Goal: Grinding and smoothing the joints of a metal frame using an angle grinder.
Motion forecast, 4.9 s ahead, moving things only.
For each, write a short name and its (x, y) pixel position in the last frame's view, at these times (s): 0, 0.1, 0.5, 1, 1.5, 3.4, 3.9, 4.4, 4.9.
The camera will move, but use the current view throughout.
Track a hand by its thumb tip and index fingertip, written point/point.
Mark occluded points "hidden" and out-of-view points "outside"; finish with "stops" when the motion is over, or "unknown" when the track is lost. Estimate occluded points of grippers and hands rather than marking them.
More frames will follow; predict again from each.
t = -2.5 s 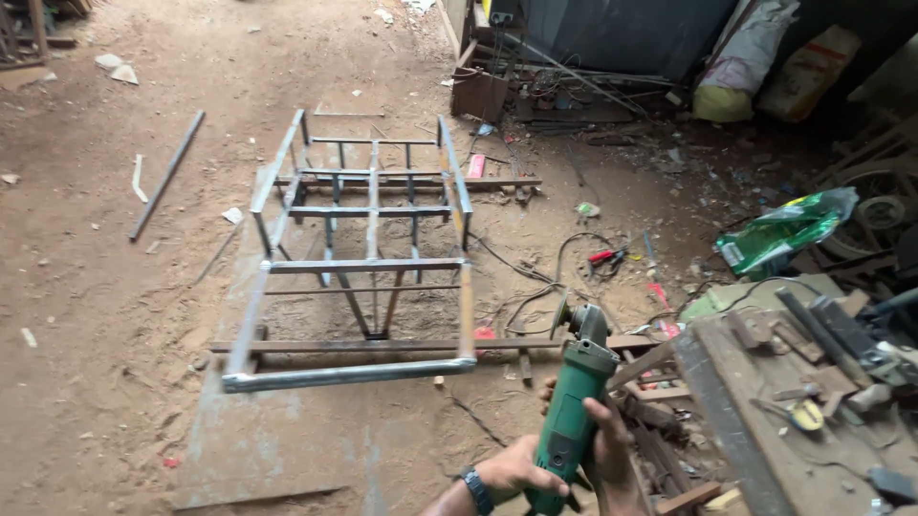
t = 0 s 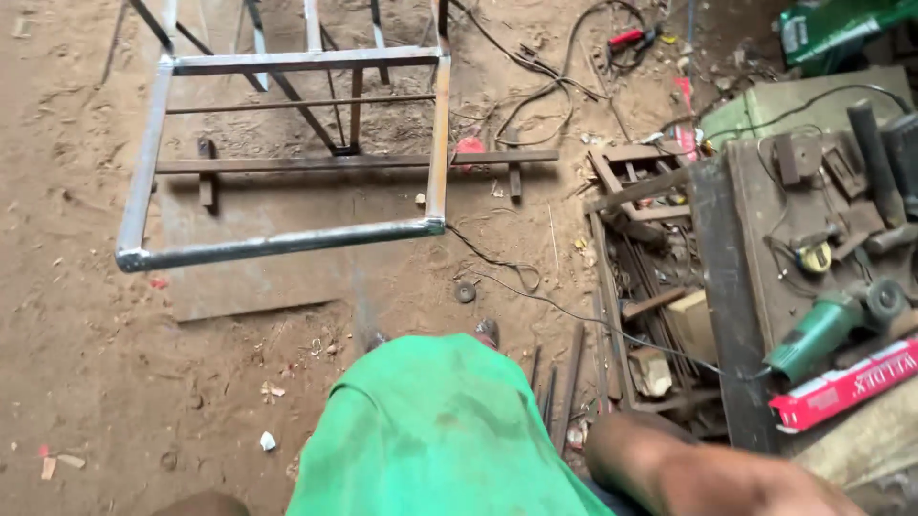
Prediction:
green angle grinder: (829, 327) (829, 327) (829, 327) (829, 327) (829, 327) (829, 327) (762, 286) (701, 249) (572, 195)
right hand: (523, 252)/(580, 191) (484, 246)/(539, 190) (414, 254)/(442, 208) (426, 252)/(466, 213) (491, 234)/(496, 239) unknown

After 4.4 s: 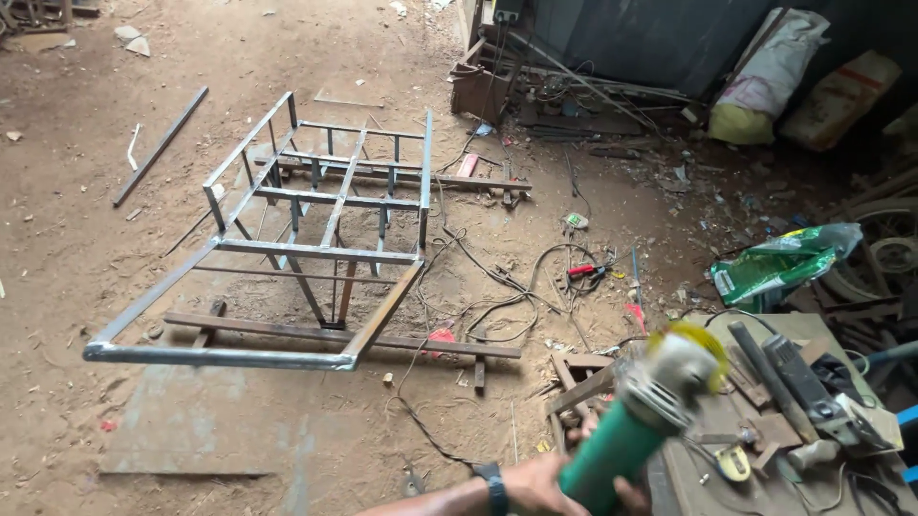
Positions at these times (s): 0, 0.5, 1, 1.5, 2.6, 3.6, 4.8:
green angle grinder: (638, 419) (505, 344) (445, 357) (435, 348) (430, 346) (431, 347) (421, 345)
left hand: (573, 511)/(575, 475) (468, 442)/(454, 401) (444, 396)/(427, 363) (440, 396)/(415, 364) (440, 387)/(425, 359) (424, 372)/(426, 360) (430, 379)/(411, 356)

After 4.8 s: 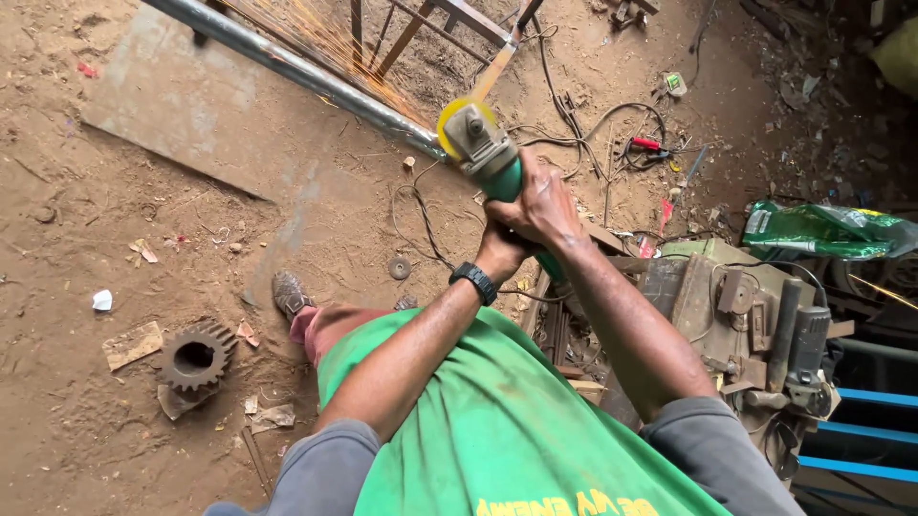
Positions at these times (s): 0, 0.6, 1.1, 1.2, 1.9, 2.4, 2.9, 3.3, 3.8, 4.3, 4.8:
green angle grinder: (495, 172) (494, 172) (507, 188) (508, 189) (511, 190) (514, 191) (536, 237) (528, 241) (524, 241) (524, 244) (530, 249)
left hand: (553, 235)/(535, 198) (553, 230)/(538, 201) (550, 259)/(535, 224) (550, 261)/(532, 226) (545, 254)/(511, 213) (542, 266)/(532, 224) (535, 309)/(531, 304) (525, 314)/(526, 310) (518, 312)/(520, 297) (517, 311)/(519, 294) (523, 316)/(516, 306)
right hand: (490, 203)/(513, 157) (493, 200)/(517, 158) (499, 215)/(521, 170) (499, 216)/(522, 165) (496, 205)/(522, 170) (500, 206)/(524, 177) (540, 223)/(528, 223) (525, 226)/(521, 223) (506, 238)/(536, 225) (506, 241)/(539, 229) (531, 239)/(528, 236)

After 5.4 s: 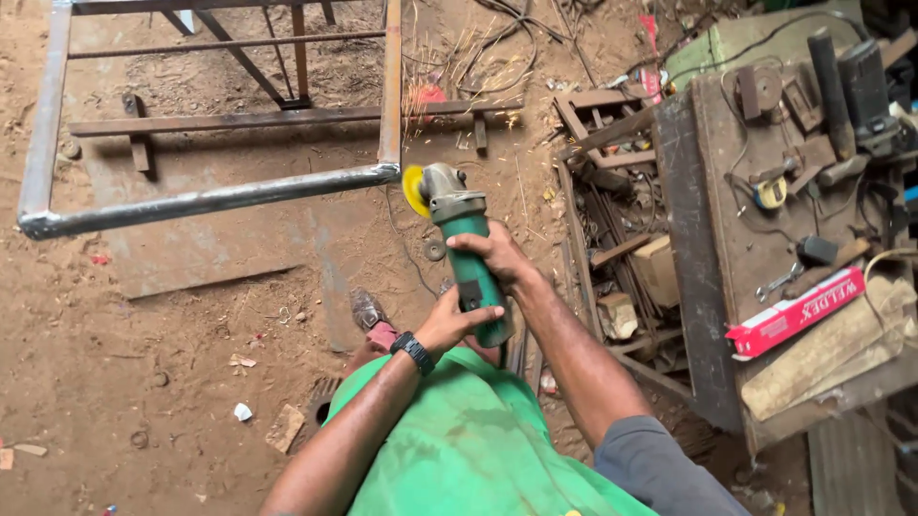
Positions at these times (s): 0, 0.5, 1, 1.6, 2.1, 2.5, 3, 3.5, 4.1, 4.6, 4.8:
green angle grinder: (465, 244) (467, 200) (469, 190) (478, 193) (477, 223) (469, 240) (475, 237) (480, 201) (484, 195) (497, 208) (530, 200)
left hand: (497, 312)/(489, 292) (528, 246)/(519, 229) (538, 239)/(523, 219) (545, 245)/(527, 223) (514, 278)/(489, 263) (506, 295)/(473, 282) (509, 288)/(472, 278) (524, 244)/(510, 237) (518, 276)/(489, 253) (548, 297)/(506, 255) (533, 295)/(506, 250)
right hand: (452, 244)/(452, 231) (459, 219)/(461, 172) (459, 216)/(458, 169) (462, 208)/(462, 174) (466, 232)/(462, 216) (464, 252)/(459, 232) (474, 244)/(461, 228) (475, 219)/(470, 178) (474, 207)/(467, 177) (486, 217)/(485, 186) (526, 203)/(525, 178)

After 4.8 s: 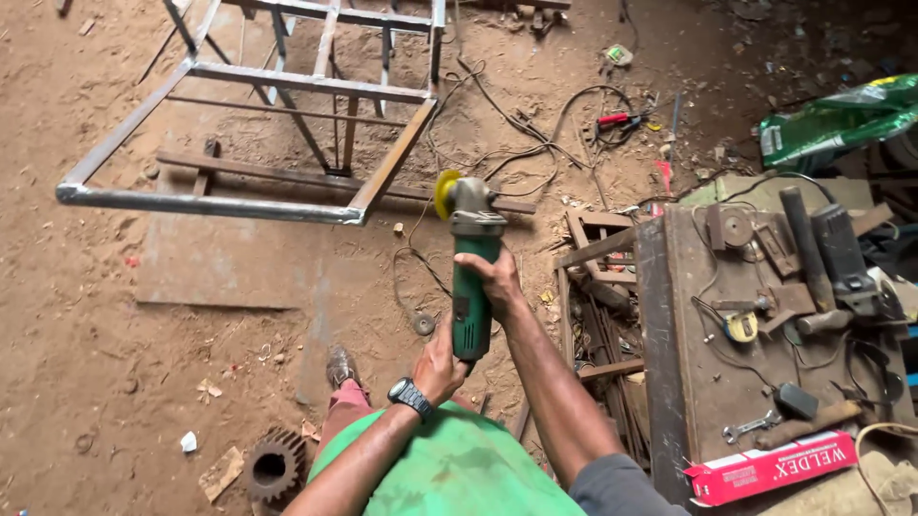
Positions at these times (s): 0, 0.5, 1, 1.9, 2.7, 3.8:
green angle grinder: (473, 262) (501, 272) (509, 258) (493, 134) (472, 124) (511, 143)
left hand: (467, 356)/(449, 307) (471, 362)/(469, 310) (466, 342)/(459, 330) (434, 203)/(408, 197) (432, 222)/(412, 217) (420, 214)/(395, 211)
right hand: (459, 258)/(470, 241) (493, 266)/(501, 251) (504, 243)/(512, 234) (484, 121)/(487, 130) (458, 109)/(469, 121) (503, 134)/(499, 143)

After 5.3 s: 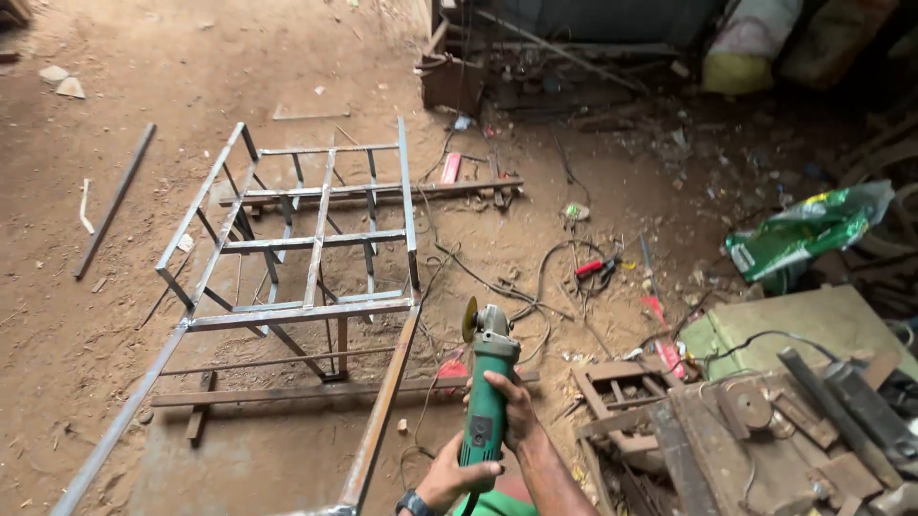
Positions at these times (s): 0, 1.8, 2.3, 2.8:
green angle grinder: (488, 390) outside outside outside
right hand: (489, 377)/(480, 369) outside outside outside

